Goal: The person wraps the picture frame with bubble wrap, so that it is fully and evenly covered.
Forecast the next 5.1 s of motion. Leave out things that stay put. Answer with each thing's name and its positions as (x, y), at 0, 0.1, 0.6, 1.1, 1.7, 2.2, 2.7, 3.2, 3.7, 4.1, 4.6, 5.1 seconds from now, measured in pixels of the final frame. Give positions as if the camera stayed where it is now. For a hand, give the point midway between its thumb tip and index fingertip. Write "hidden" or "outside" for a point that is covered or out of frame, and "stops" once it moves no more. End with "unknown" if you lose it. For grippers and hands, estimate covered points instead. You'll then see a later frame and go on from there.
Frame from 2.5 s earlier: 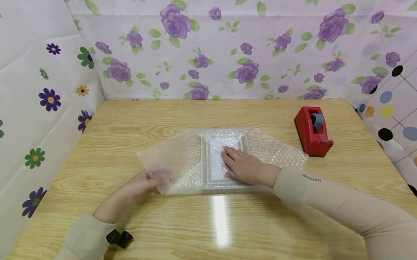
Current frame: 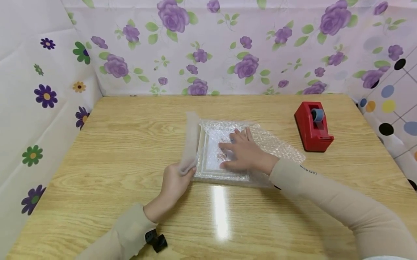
left hand: (191, 168) (191, 168) (191, 165) (190, 164) (194, 157) (200, 149) (206, 151) (207, 153) (208, 153) (212, 154) (214, 159) (215, 162)
right hand: (217, 154) (218, 154) (226, 152) (227, 153) (228, 149) (230, 150) (230, 148) (231, 148) (230, 148) (224, 150) stops

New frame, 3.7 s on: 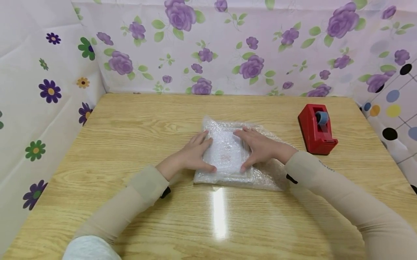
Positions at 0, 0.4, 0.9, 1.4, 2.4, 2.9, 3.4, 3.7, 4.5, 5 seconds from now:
clear bubble wrap sheet: (233, 155) (234, 156) (236, 156) (236, 156) (242, 156) stops
left hand: (211, 153) (216, 154) (218, 159) (219, 162) unknown
right hand: (233, 149) (228, 151) (228, 154) (227, 153) (264, 145) (291, 148) (294, 155) (292, 156) (289, 146) (274, 142)

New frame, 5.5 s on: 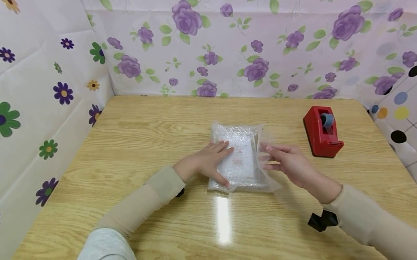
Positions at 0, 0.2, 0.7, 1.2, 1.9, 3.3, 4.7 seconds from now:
right hand: (259, 146) (255, 147) (245, 153) (241, 160) (242, 167) (242, 152) (247, 137)

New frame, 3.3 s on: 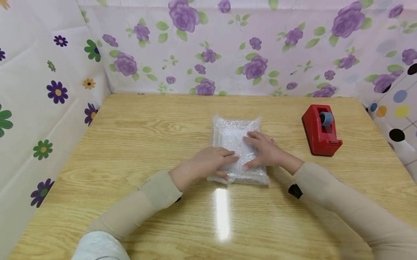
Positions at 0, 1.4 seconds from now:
right hand: (240, 151) (245, 136)

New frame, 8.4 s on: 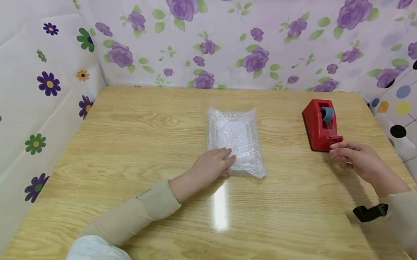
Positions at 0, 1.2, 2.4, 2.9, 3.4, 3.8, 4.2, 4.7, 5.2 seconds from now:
piece of clear tape: (331, 147) (312, 145) (266, 135) (256, 134) (245, 133) (230, 134) (216, 136) (212, 138) (211, 138)
right hand: (324, 149) (308, 146) (263, 133) (253, 132) (242, 129) (228, 131) (215, 134) (211, 135) (210, 136)

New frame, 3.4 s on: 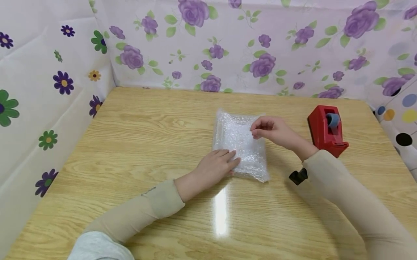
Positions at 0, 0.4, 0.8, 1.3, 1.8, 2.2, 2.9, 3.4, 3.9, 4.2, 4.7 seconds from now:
piece of clear tape: (251, 136) (236, 137) (223, 138) (218, 140) (218, 140) (217, 140) (221, 139) (224, 141) stops
right hand: (249, 132) (234, 133) (222, 136) (218, 137) (216, 138) (216, 139) (218, 137) (224, 138) (229, 143) (228, 146) (235, 149)

